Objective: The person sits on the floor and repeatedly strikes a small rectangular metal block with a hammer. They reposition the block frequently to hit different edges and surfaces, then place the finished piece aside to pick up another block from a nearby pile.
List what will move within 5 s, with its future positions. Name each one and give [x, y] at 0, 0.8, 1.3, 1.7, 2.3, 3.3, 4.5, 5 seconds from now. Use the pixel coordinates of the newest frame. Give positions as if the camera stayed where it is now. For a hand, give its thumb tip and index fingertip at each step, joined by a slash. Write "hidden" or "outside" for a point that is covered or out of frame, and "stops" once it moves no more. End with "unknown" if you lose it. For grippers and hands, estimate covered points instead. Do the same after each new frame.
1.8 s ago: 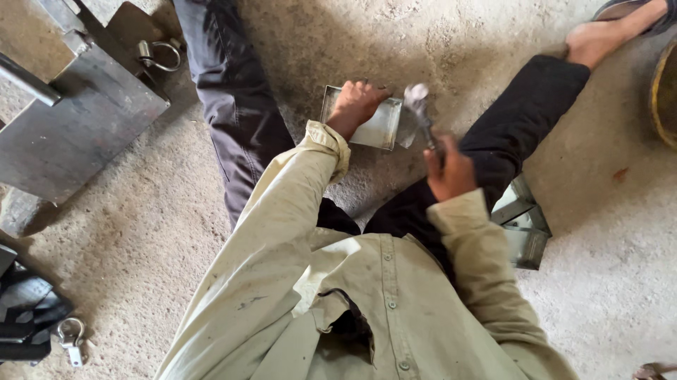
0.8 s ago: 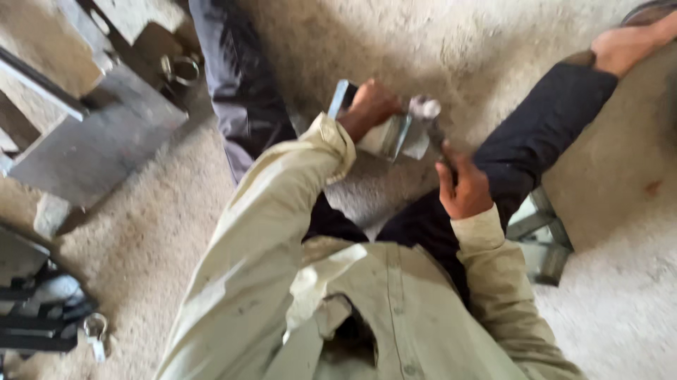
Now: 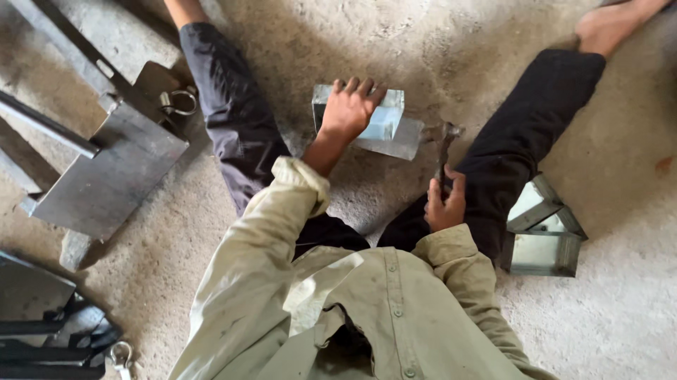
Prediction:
small rectangular sheet-metal tray: [360, 112] [355, 123] stops
ball-peen hammer: [443, 156] [422, 144] [416, 153] [436, 144] [420, 131] [418, 154] [419, 150] [419, 148]
left hand: [368, 102]/[380, 88] [372, 112]/[372, 102] [375, 112]/[374, 106] [374, 114]/[374, 102] [376, 116]/[375, 102] [374, 114]/[374, 103] [371, 115]/[373, 105] [355, 119]/[374, 86]
right hand: [432, 181]/[440, 168] [421, 173]/[430, 161] [416, 180]/[425, 165] [427, 179]/[442, 164] [418, 162]/[426, 151] [419, 180]/[427, 164] [414, 175]/[426, 161] [412, 171]/[424, 158]

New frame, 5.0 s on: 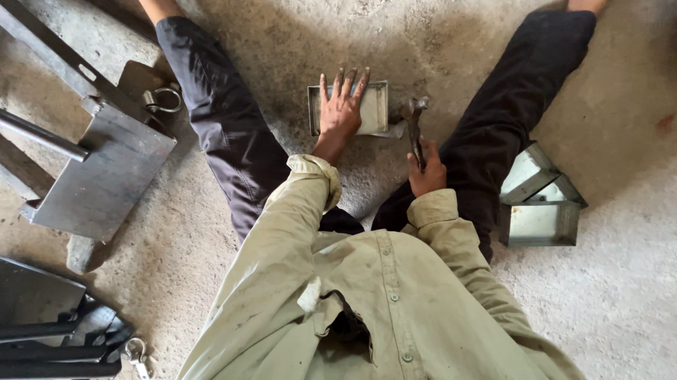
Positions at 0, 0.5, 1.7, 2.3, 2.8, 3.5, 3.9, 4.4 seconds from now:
small rectangular sheet-metal tray: [350, 109] [349, 111] [350, 112] [393, 93] [390, 89] [340, 103] [340, 107] [353, 105]
ball-peen hammer: [415, 129] [414, 130] [425, 125] [444, 151] [380, 140] [406, 134] [407, 134] [401, 125]
left hand: [348, 105]/[365, 69] [371, 136]/[364, 127] [373, 90]/[359, 103] [360, 102]/[356, 96] [358, 98]/[362, 95] [369, 112]/[367, 105] [310, 113]/[305, 85] [344, 127]/[347, 91]
right hand: [409, 153]/[421, 138] [410, 153]/[421, 142] [417, 161]/[432, 143] [423, 202]/[444, 184] [387, 180]/[394, 164] [402, 163]/[412, 146] [402, 163]/[411, 144] [396, 155]/[404, 142]

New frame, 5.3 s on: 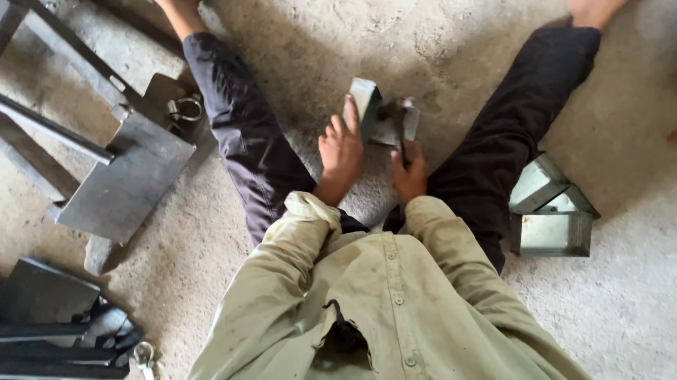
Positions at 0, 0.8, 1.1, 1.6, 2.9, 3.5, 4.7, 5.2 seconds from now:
small rectangular sheet-metal tray: [364, 108] [353, 134] [359, 137] [339, 84] [369, 90] [368, 86] [364, 91] [359, 86]
ball-peen hammer: [400, 129] [418, 128] [422, 125] [424, 118] [390, 129] [367, 132] [409, 124] [413, 129]
left hand: [348, 132]/[343, 96] [348, 107]/[342, 78] [339, 111]/[342, 93] [337, 118]/[319, 92] [365, 96]/[362, 85] [348, 85]/[360, 83] [369, 98]/[351, 85] [372, 89]/[343, 73]
right hand: [395, 149]/[400, 141] [413, 144]/[420, 133] [416, 143]/[423, 137] [417, 138]/[425, 134] [387, 153]/[390, 147] [371, 151]/[376, 150] [413, 141]/[406, 160] [411, 155]/[422, 153]

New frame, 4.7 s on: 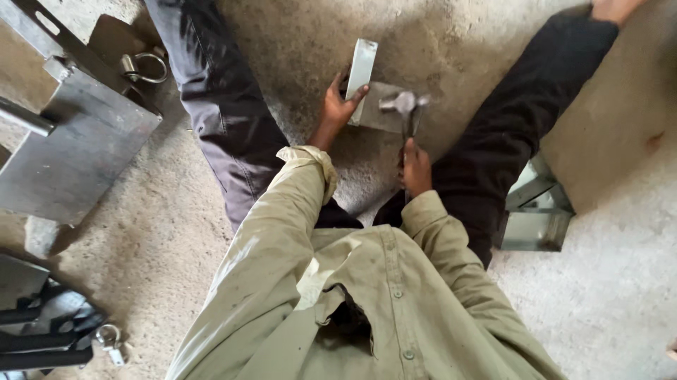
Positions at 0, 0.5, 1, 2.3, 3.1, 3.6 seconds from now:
small rectangular sheet-metal tray: [360, 81] [355, 77] [297, 85] [341, 89] [364, 108] outside
left hand: [365, 91]/[345, 73] [370, 82]/[338, 61] [290, 79]/[271, 72] [313, 84]/[310, 77] [345, 86]/[339, 72] outside
right hand: [411, 142]/[401, 160] [409, 157]/[419, 155] [425, 168]/[431, 155] [418, 154]/[426, 142] [418, 155]/[424, 145] [418, 155]/[427, 147]

